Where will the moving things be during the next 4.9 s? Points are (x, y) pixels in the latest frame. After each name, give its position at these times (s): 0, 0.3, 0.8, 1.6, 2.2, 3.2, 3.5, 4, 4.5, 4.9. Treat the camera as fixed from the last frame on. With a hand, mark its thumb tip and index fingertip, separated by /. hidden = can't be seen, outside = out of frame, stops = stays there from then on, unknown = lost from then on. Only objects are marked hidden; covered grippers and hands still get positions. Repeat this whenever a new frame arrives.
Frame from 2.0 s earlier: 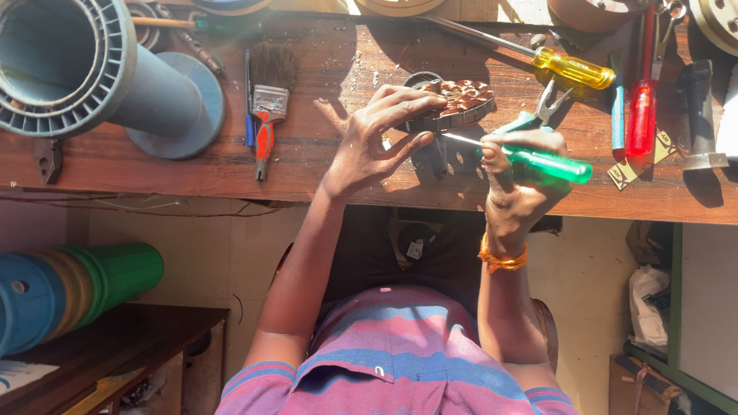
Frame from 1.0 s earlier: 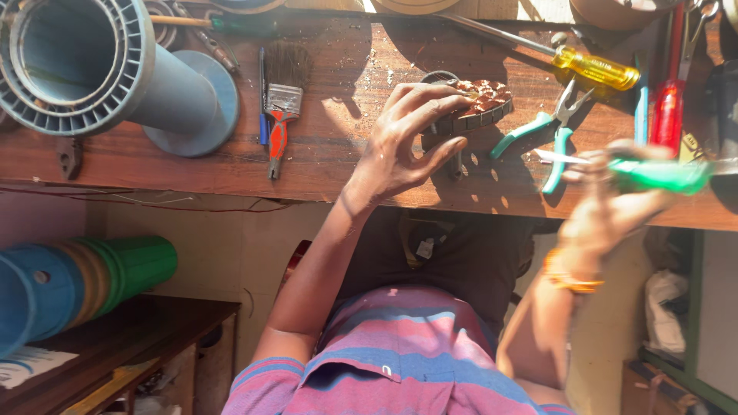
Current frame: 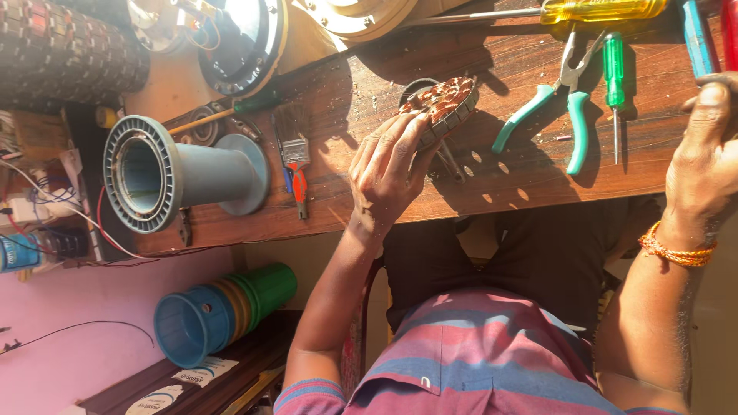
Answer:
left hand: (433, 140)/(421, 116) (432, 138)/(419, 116) (443, 134)/(421, 106) (444, 149)/(414, 104) (447, 141)/(421, 108) (450, 129)/(425, 108) (456, 130)/(438, 106) stops
right hand: (709, 115)/(694, 106) (711, 105)/(689, 107) (710, 106)/(690, 103) (720, 102)/(692, 105) outside/(716, 99) (533, 124)/(527, 125) (546, 107)/(535, 110) (468, 77)/(465, 77) (469, 57)/(466, 61) (444, 45)/(443, 47)

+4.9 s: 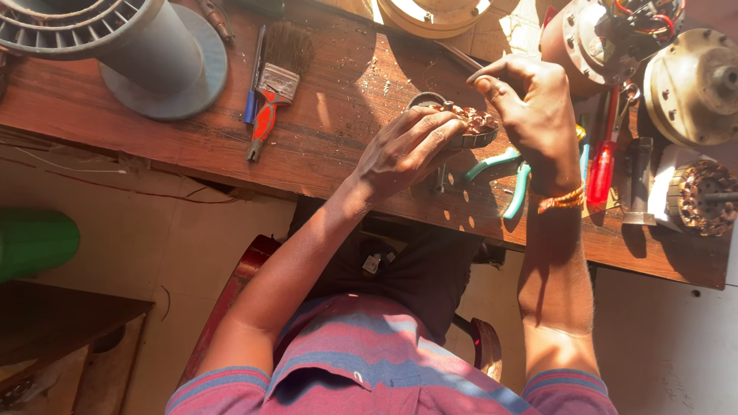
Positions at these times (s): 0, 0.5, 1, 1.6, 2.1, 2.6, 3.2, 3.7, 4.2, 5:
small green-handled screwdriver: (541, 175) (541, 175) (541, 175) (541, 175) (541, 175) (541, 175) (541, 175) (541, 175) (541, 175) (507, 79)
copper-wound fan motor stator with shaft: (460, 126) (458, 126) (459, 127) (457, 128) (451, 131) (438, 87) (435, 76) (432, 79) (431, 80) (437, 73)
left hand: (452, 150)/(460, 121) (457, 150)/(461, 120) (456, 154)/(461, 120) (454, 156)/(457, 122) (427, 161)/(458, 118) (429, 101)/(425, 3) (426, 77)/(440, 21) (423, 80)/(431, 27) (419, 75)/(427, 24) (430, 67)/(440, 19)
right hand: (484, 83)/(477, 83) (481, 78)/(477, 77) (471, 80)/(468, 77) (552, 193)/(539, 196) (547, 212)/(541, 213) (553, 223)/(542, 223) (520, 224)/(515, 222) (581, 136)/(582, 140) (546, 203)/(535, 179) (485, 86)/(500, 68)

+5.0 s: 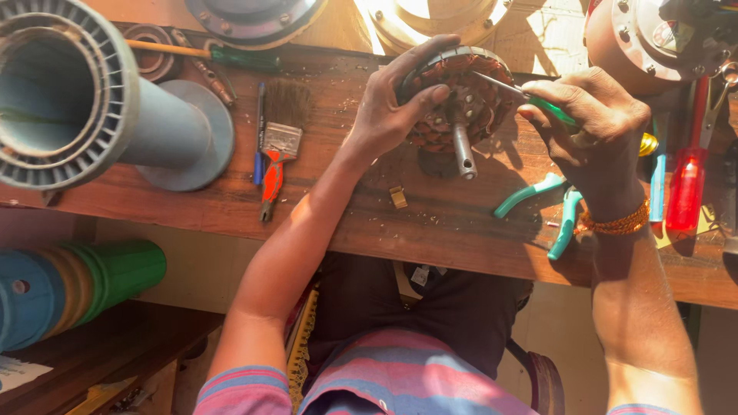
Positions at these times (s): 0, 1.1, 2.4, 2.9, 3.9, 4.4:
left hand: (446, 94)/(451, 38) (453, 101)/(459, 46) (463, 99)/(468, 42) stops

